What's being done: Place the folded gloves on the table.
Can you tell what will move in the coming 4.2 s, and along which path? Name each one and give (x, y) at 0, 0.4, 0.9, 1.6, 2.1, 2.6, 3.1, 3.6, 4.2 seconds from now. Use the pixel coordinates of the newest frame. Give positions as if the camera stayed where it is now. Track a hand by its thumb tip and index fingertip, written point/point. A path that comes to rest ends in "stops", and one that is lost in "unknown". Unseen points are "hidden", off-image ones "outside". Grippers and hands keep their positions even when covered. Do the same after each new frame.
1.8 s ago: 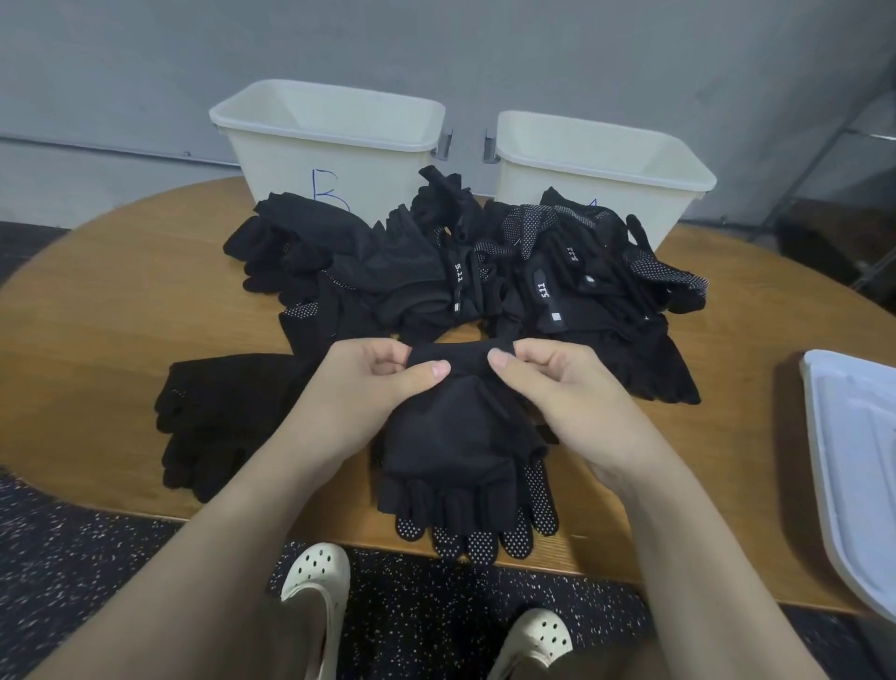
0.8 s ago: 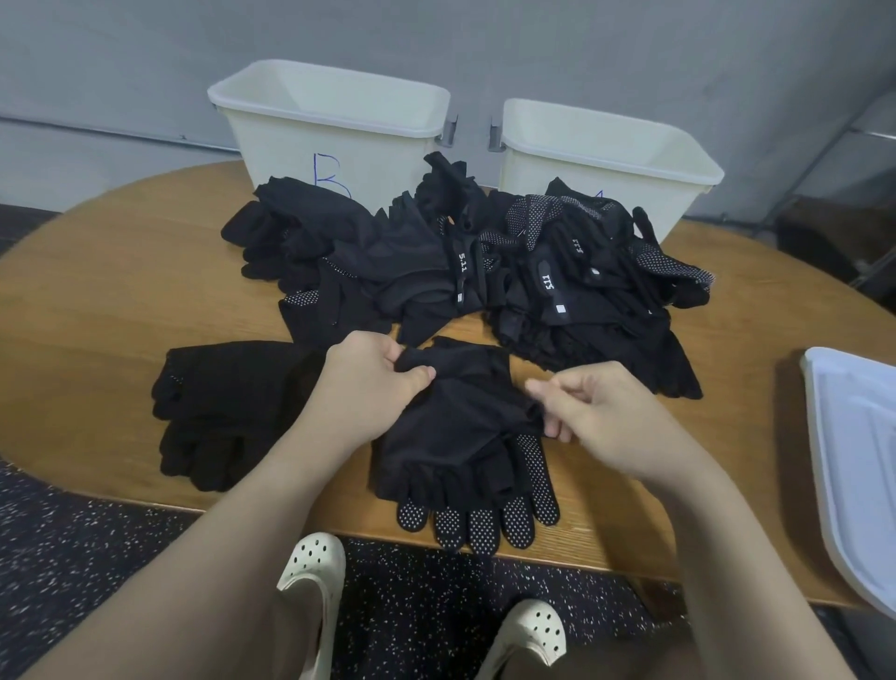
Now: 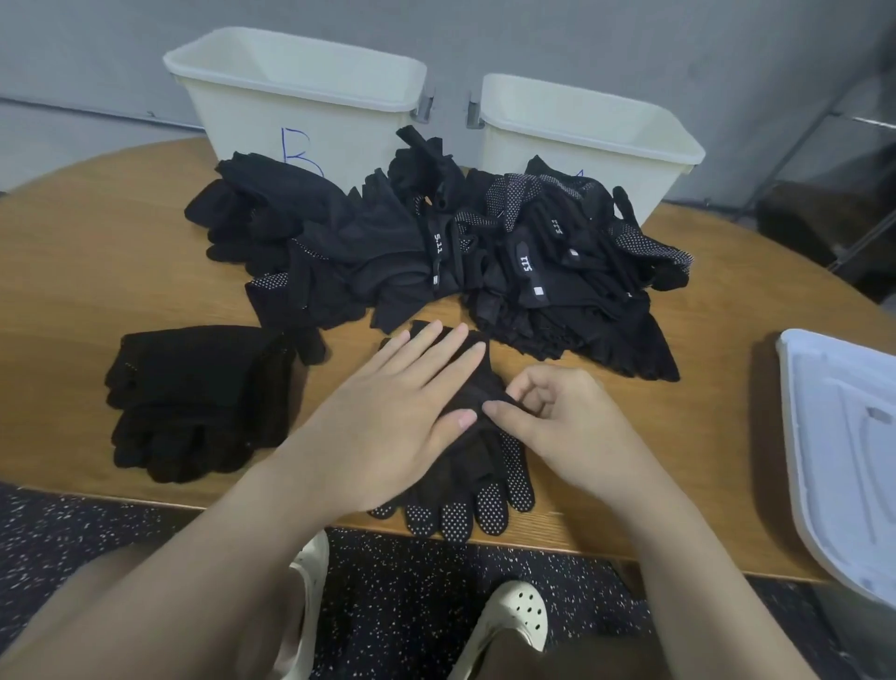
black fingerless 5.11 glove: (382, 244) (382, 244) (382, 244) (364, 225) (348, 164) (455, 249) (416, 271) (385, 347) (417, 407)
left hand: (473, 407)/(478, 337) (491, 463)/(474, 334) (493, 460)/(477, 333) (359, 340)/(352, 295) (334, 319)/(330, 286) (371, 297)/(378, 258) (407, 286)/(414, 268) (362, 293)/(384, 279) (379, 336)/(370, 365)
right hand: (484, 402)/(509, 419) (508, 407)/(529, 420) (490, 407)/(516, 411) (389, 268)/(392, 249) (412, 134)/(407, 161) (557, 215)/(506, 223) (496, 275)/(451, 279) (443, 333)/(438, 306) (478, 365)/(450, 364)

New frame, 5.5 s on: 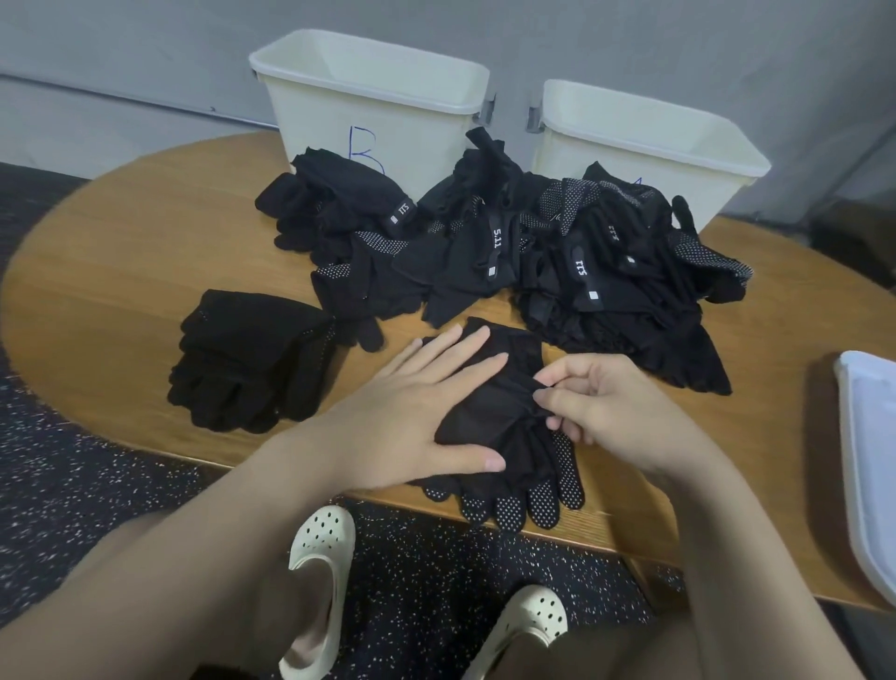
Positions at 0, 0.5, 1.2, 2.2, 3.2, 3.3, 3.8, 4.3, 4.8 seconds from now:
black fingerless 5.11 glove: (487, 409) (463, 408) stops
black fingerless 5.11 glove: (469, 255) (469, 255) (455, 235) (453, 213) (358, 211) (350, 215) (289, 210) (475, 259) (512, 311)
left hand: (501, 459)/(506, 346) (474, 386)/(490, 327) (407, 292)/(426, 274) (418, 235)/(432, 221) (324, 196)/(343, 180) (316, 201)/(338, 185) (257, 194)/(287, 178) (460, 304)/(479, 234) (479, 274)/(495, 247)
right hand: (536, 396)/(531, 398) (539, 289)/(543, 295) (495, 226)/(502, 233) (504, 200)/(495, 171) (458, 244)/(458, 225) (420, 261)/(427, 210) (415, 250)/(423, 218) (475, 288)/(468, 250) (573, 274)/(540, 271)

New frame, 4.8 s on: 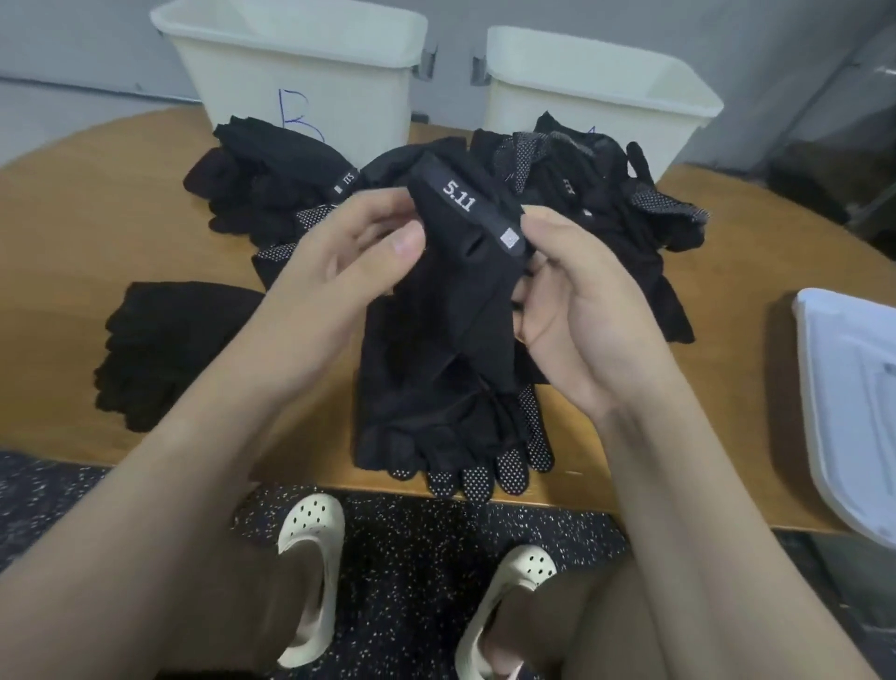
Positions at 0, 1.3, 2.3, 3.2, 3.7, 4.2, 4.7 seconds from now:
black fingerless 5.11 glove: (459, 273) (365, 358) (399, 376) (397, 380) (484, 301) (708, 373) (740, 409)
left hand: (414, 235)/(436, 206) (388, 266)/(390, 273) (394, 316)/(392, 299) (430, 353)/(407, 303) (452, 355)/(461, 336) (621, 392)/(609, 408) (628, 400)/(658, 371)
right hand: (520, 229)/(487, 229) (457, 302)/(452, 330) (440, 344)/(468, 330) (443, 319)/(465, 320) (553, 257)/(547, 241) (717, 340)/(699, 321) (714, 352)/(716, 322)

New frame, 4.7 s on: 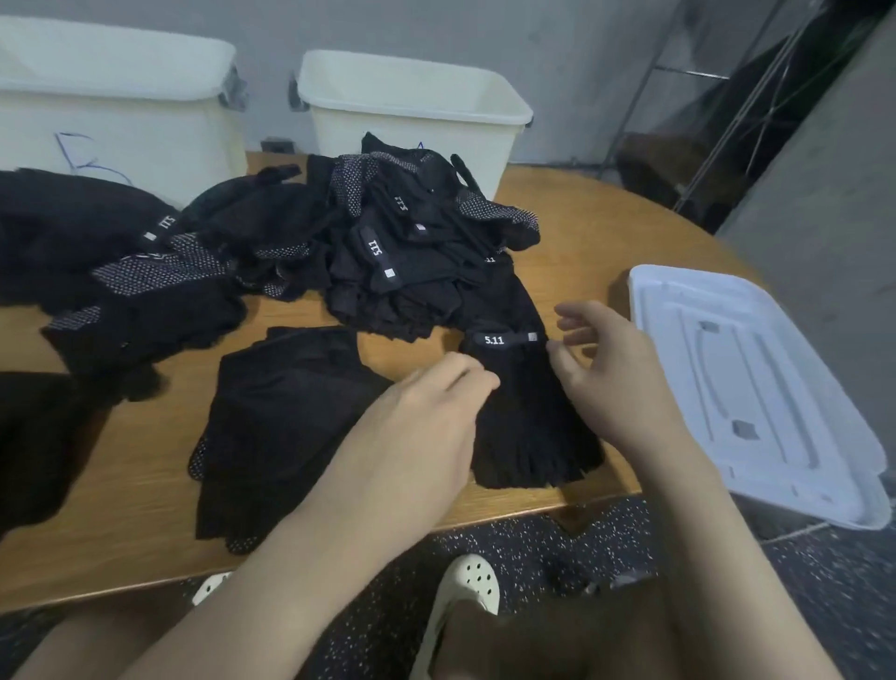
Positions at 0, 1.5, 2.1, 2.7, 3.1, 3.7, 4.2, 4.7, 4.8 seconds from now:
black fingerless 5.11 glove: (525, 407) (464, 399) stops
black fingerless 5.11 glove: (417, 264) (417, 264) (413, 250) (388, 236) (311, 229) (161, 283) (202, 338) (163, 307) (176, 309)
left hand: (472, 407)/(496, 372) (134, 354)/(118, 292) (234, 350)/(244, 310) (279, 340)/(298, 322) (335, 324)/(255, 193) (98, 271)/(129, 244) (125, 294)/(178, 289) (147, 283)/(183, 312) (98, 265)/(188, 338)
right hand: (554, 341)/(552, 312) (301, 306)/(296, 259) (385, 270)/(397, 240) (428, 212)/(421, 240) (353, 202)/(351, 244) (281, 211)/(254, 211) (270, 286)/(258, 293) (174, 329)/(193, 306) (157, 330)/(190, 304)

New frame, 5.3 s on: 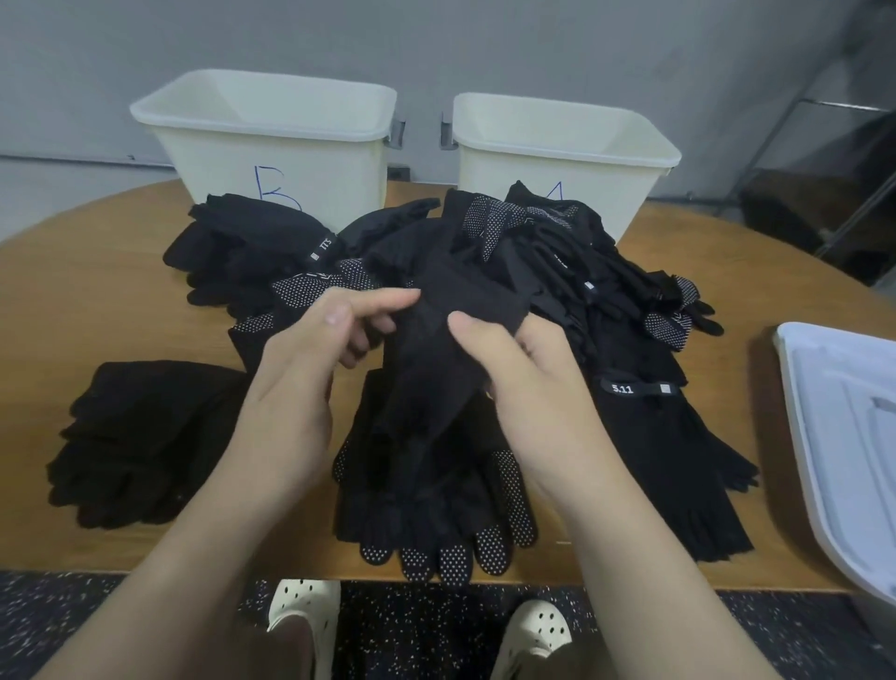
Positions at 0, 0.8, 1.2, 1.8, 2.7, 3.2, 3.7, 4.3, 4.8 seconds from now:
black fingerless 5.11 glove: (441, 358) (396, 422) (396, 442) (396, 451) (431, 454) (437, 445) stops
black fingerless 5.11 glove: (546, 287) (546, 287) (546, 287) (546, 287) (546, 287) (546, 287) (505, 284) (478, 293) (364, 339)
left hand: (388, 299)/(402, 360) (384, 367)/(396, 358) (408, 380)/(415, 359) (400, 376)/(374, 367) (458, 471)/(449, 368) (462, 448)/(462, 358) (431, 379)/(455, 358) (458, 359)/(375, 248) (355, 305)/(355, 312)
right hand: (446, 319)/(436, 351) (425, 396)/(415, 365) (456, 406)/(409, 361) (455, 429)/(452, 380) (493, 404)/(492, 420) (520, 330)/(547, 304) (541, 272)/(532, 259) (572, 239)/(554, 238) (494, 245)/(464, 266)

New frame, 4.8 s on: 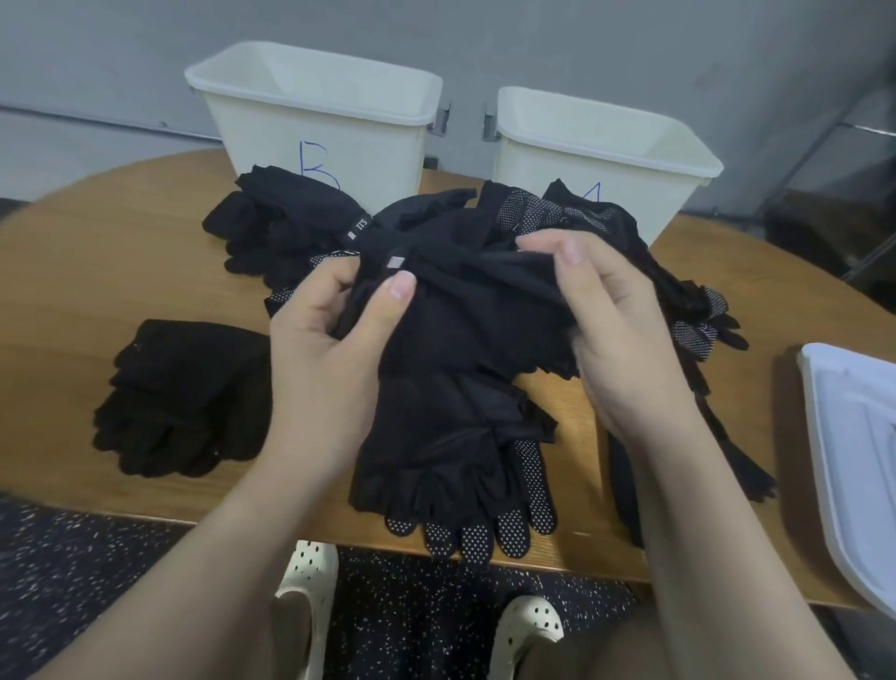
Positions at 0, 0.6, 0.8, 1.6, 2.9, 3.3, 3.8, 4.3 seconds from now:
black fingerless 5.11 glove: (469, 301) (390, 304) (371, 310) (393, 425) (436, 417) (435, 420) (461, 428) (454, 422)
left hand: (408, 283)/(409, 289) (324, 273)/(365, 246) (314, 269)/(335, 243) (386, 352)/(411, 348) (415, 358)/(420, 347) (406, 364)/(400, 359) (484, 426)/(494, 357) (495, 444)/(468, 332)
right hand: (552, 235)/(513, 255) (437, 250)/(418, 246) (427, 246)/(458, 322) (501, 388)/(497, 387) (506, 362)/(528, 408) (502, 372)/(529, 412) (500, 385)/(523, 415) (473, 391)/(491, 379)

